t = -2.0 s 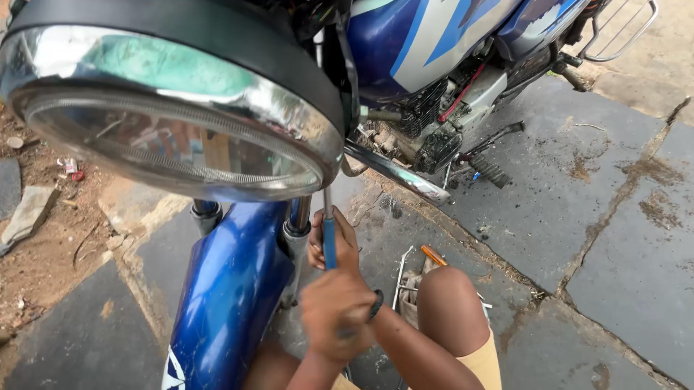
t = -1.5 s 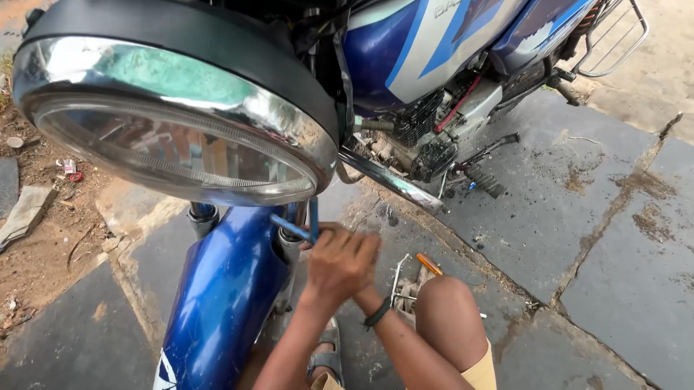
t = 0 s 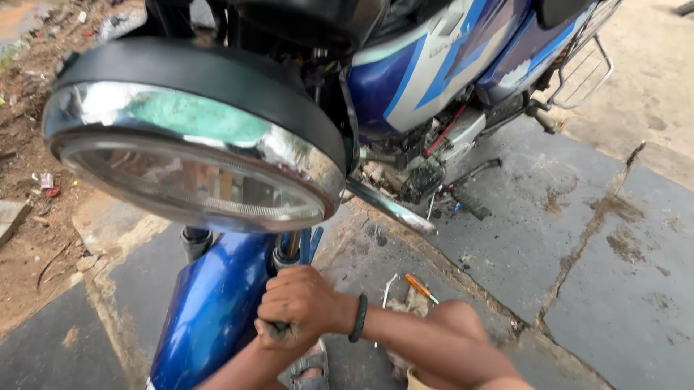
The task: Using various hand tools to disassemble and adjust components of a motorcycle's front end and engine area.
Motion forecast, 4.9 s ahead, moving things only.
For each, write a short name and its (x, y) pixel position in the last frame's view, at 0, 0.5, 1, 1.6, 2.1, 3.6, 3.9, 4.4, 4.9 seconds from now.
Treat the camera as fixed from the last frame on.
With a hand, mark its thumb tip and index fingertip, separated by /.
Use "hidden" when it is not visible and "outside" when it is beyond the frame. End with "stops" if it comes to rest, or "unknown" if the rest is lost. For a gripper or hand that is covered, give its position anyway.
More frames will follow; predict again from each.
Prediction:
blue T-handle socket wrench: (306, 258) (322, 252) (336, 256) (321, 260) (317, 266) (316, 269) (290, 285) (292, 283) (313, 292)
left hand: (331, 275)/(330, 281) (307, 244)/(328, 254) (322, 243)/(336, 243) (311, 251)/(318, 236) (290, 257)/(274, 237) (276, 342)/(261, 312) (279, 256)/(312, 243) (291, 238)/(299, 260) (279, 248)/(299, 269)
right hand: (262, 319)/(280, 316) (309, 310)/(321, 316) (354, 292)/(348, 320) (337, 305)/(335, 333) (380, 266)/(369, 298) (310, 272)/(317, 296) (280, 290)/(295, 315) (294, 347)/(299, 306) (316, 340)/(322, 333)

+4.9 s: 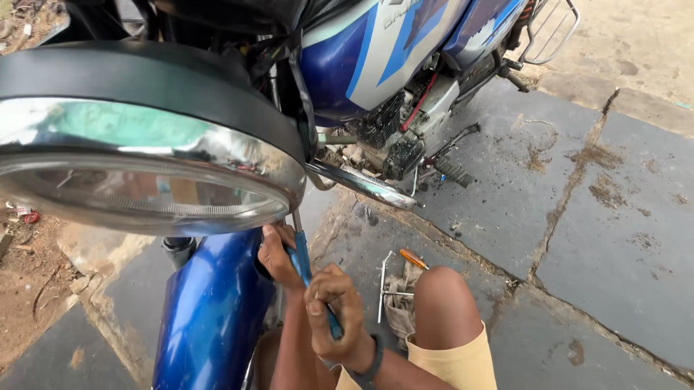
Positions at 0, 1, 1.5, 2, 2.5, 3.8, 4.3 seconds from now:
blue T-handle socket wrench: (304, 265) (317, 248) (296, 246) (281, 255) (290, 249) (285, 249) (315, 273)
left hand: (263, 232)/(288, 249) (357, 298)/(350, 301) (266, 260)/(277, 239) (264, 240)/(284, 242) (246, 229)/(263, 243) (281, 328)/(290, 332) (411, 290)/(390, 301)
right hand: (313, 306)/(318, 300) (322, 245)/(320, 228) (281, 245)/(277, 230) (266, 302)/(286, 234) (353, 236)/(335, 232) (293, 217)/(289, 217) (293, 234)/(286, 233)

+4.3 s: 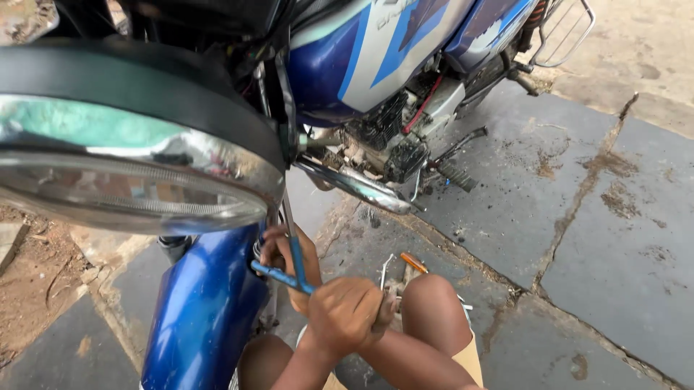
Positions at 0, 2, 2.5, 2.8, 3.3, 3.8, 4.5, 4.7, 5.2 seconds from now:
blue T-handle socket wrench: (299, 280) (302, 268) (304, 275) (306, 264) (325, 242) stops
right hand: (280, 241)/(272, 239) (280, 266)/(291, 229) (280, 274)/(288, 233) (284, 259)/(294, 219) (306, 229)/(320, 197) stops

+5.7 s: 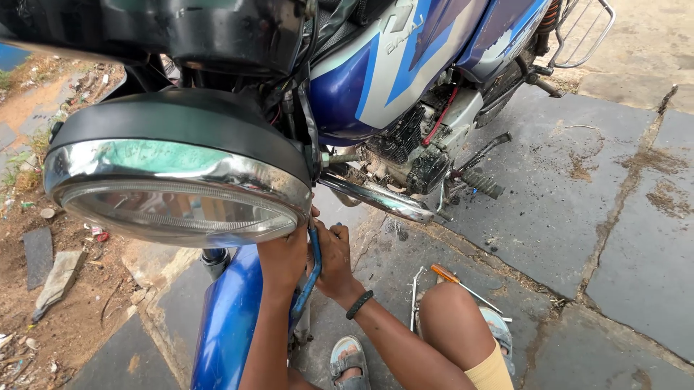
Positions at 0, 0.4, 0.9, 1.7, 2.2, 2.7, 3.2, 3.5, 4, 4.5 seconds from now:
blue T-handle socket wrench: (317, 260) (317, 261) (317, 261) (306, 267) (306, 261) (302, 261) (308, 267) (299, 259) (299, 262) (302, 256)
left hand: (307, 215)/(310, 202) (304, 216)/(308, 209) (305, 217)/(307, 207) (296, 279)/(296, 273) (297, 287)/(279, 291) (293, 282)/(277, 282) (304, 284)/(289, 283) (297, 272)/(279, 279) (290, 277)/(276, 277) (295, 243)/(285, 227)
right hand: (305, 247)/(313, 219) (303, 247)/(312, 217) (304, 245)/(313, 218) (299, 248)/(305, 232) (287, 255)/(297, 226) (286, 260)/(300, 212) (307, 279)/(306, 216) (305, 264)/(298, 205) (302, 270)/(293, 223) (298, 269)/(297, 221)

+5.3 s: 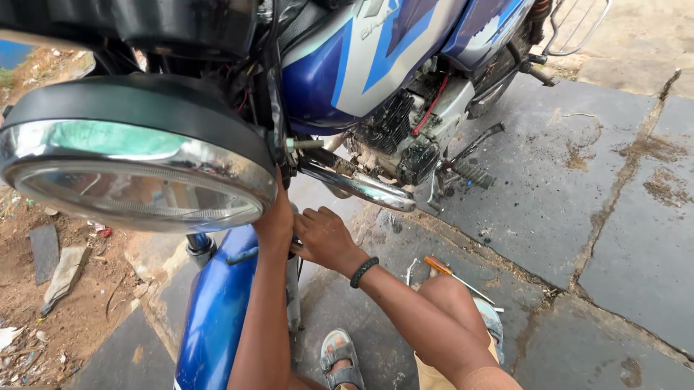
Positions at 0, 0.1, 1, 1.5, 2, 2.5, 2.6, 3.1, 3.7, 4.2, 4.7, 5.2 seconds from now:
blue T-handle socket wrench: (284, 245) (288, 236) (290, 229) (295, 223) (271, 242) (267, 250) (266, 249) (272, 250) (277, 260) (269, 245) (271, 238) (257, 268)
left hand: (278, 170)/(257, 163) (275, 165)/(263, 159) (278, 185)/(269, 177) (277, 192)/(264, 183) (199, 240)/(213, 249) (185, 267)/(212, 284) (186, 272)/(215, 290) (219, 293)/(246, 310) (220, 299)/(247, 314) (199, 270)/(227, 289) (206, 259)/(233, 279) (205, 301)/(238, 318)
right hand: (289, 243)/(292, 222) (287, 238)/(290, 221) (291, 238)/(282, 192) (302, 234)/(287, 188) (279, 246)/(277, 204) (275, 249)/(279, 237) (277, 248)/(281, 237) (258, 259)/(288, 242) (278, 265)/(280, 251) (273, 253)/(273, 235) (264, 241)/(276, 223) (228, 271)/(244, 244)

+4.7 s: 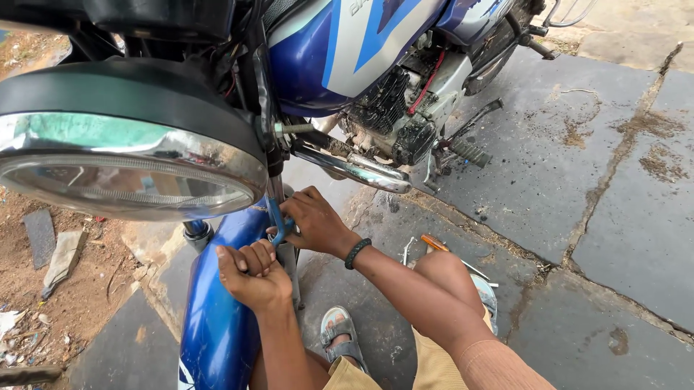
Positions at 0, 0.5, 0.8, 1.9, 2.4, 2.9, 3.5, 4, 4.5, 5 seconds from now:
blue T-handle socket wrench: (280, 229) (268, 258) (265, 265) (290, 240) (309, 223) (307, 228) (309, 235) (299, 254) (308, 248) (328, 247)
left hand: (218, 249)/(244, 269) (219, 290)/(250, 306) (230, 300)/(257, 313) (320, 259)/(320, 278) (338, 248)/(336, 267) (269, 253)/(276, 243) (303, 216)/(310, 204) (289, 236)/(304, 233) (300, 242)/(307, 246) (326, 244)/(328, 250)
right hand: (272, 232)/(284, 214) (239, 261)/(254, 234) (232, 263)/(250, 244) (269, 226)/(268, 228) (283, 222)/(288, 197) (279, 237)/(296, 193) (280, 248)/(305, 198) (276, 302)/(280, 257) (287, 322)/(309, 316) (323, 322)/(347, 316)

